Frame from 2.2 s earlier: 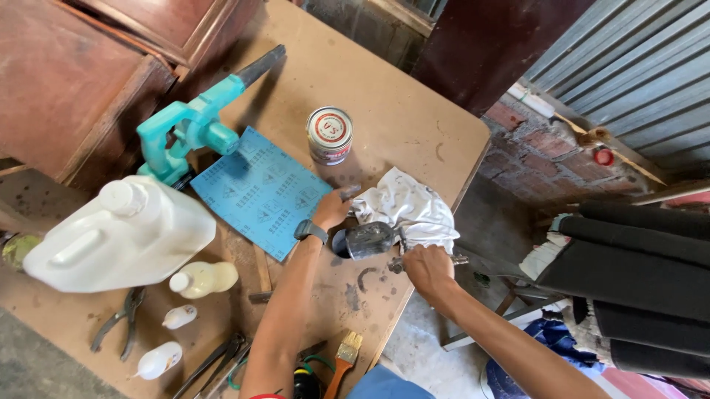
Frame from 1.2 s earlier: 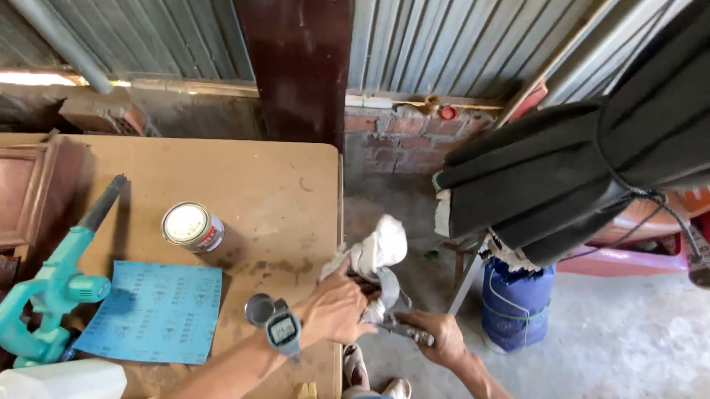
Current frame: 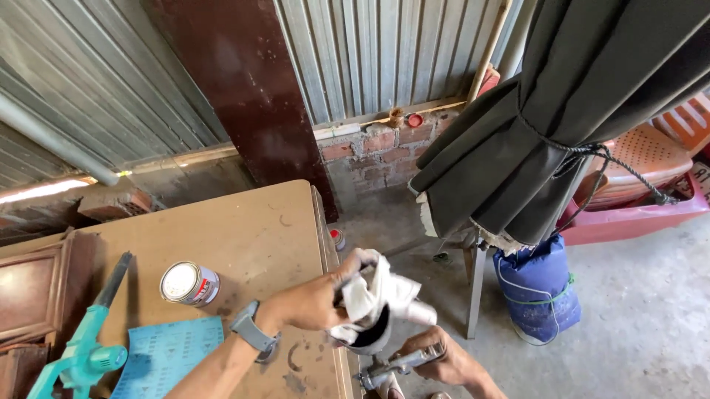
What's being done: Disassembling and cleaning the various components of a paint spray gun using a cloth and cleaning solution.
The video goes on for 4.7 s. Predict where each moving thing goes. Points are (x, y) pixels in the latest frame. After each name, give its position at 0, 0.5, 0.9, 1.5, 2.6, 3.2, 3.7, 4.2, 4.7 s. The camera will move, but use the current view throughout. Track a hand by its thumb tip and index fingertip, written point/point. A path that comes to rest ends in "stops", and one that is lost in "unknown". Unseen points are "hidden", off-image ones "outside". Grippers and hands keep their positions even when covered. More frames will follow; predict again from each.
metal paint spray gun with gray cup: (375, 338) (372, 280) (384, 260) (395, 285) (382, 291) (385, 294) (387, 297) (394, 259) (367, 278)
stained white cloth: (379, 294) (337, 308) (384, 284) (347, 306) (351, 310) (404, 282) (353, 310) (389, 292) (413, 286)
left hand: (365, 319)/(385, 270) (346, 248)/(342, 254) (359, 262)/(348, 265) (361, 267)/(361, 278) (355, 256)/(364, 249) (338, 279)/(357, 262) (343, 292)/(363, 318) (378, 314)/(378, 286) (369, 327)/(335, 249)
right hand: (419, 368)/(391, 360) (420, 329)/(398, 313) (423, 320)/(404, 295) (426, 332)/(411, 311) (398, 372)/(396, 357) unknown

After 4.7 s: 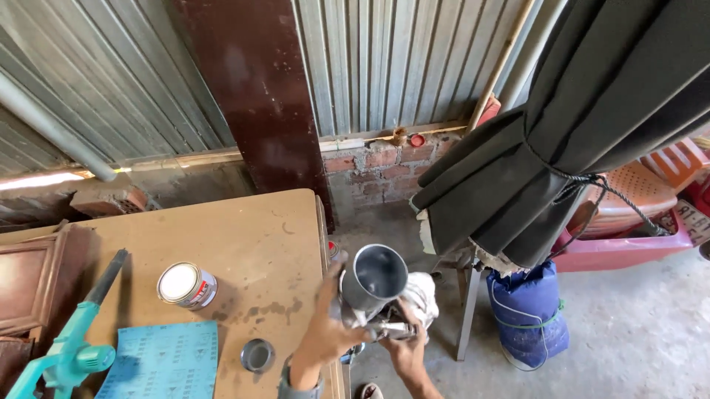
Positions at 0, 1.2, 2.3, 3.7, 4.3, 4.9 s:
metal paint spray gun with gray cup: (372, 288) (342, 289) (351, 283) (371, 285) (352, 268) (357, 280)
stained white cloth: (415, 299) (466, 257) (394, 297) (370, 226) (373, 326) (420, 248)
left hand: (375, 336)/(343, 257) (336, 309)/(333, 261) (323, 293)/(358, 261) (355, 307)/(376, 248) (338, 290)/(350, 247) (357, 304)/(355, 255)
right hand: (375, 331)/(390, 294) (492, 289)/(497, 268) (391, 310)/(380, 305) (394, 258)/(377, 244) (372, 274)/(370, 262) (399, 286)/(366, 233)

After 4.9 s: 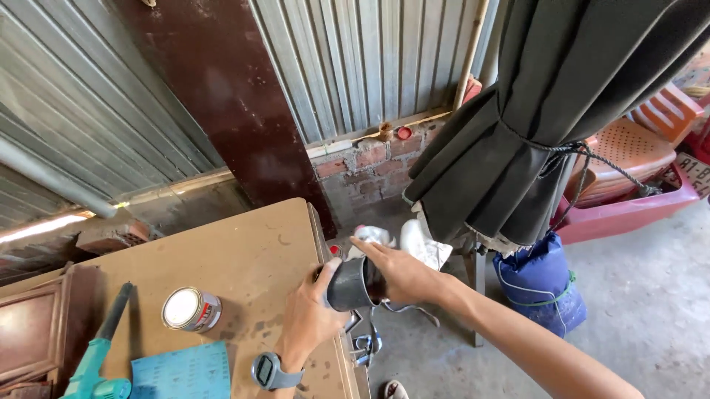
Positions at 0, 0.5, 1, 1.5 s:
metal paint spray gun with gray cup: (347, 285) (335, 295) (333, 299) (308, 312)
stained white cloth: (408, 244) (385, 264) (397, 316) (353, 286)
left hand: (351, 308)/(342, 261) (352, 315)/(320, 278) (341, 311)/(318, 280) (309, 314)/(275, 306)
right hand: (393, 284)/(352, 236) (388, 217)/(390, 221) (361, 287)/(345, 265) (336, 268)/(342, 278)

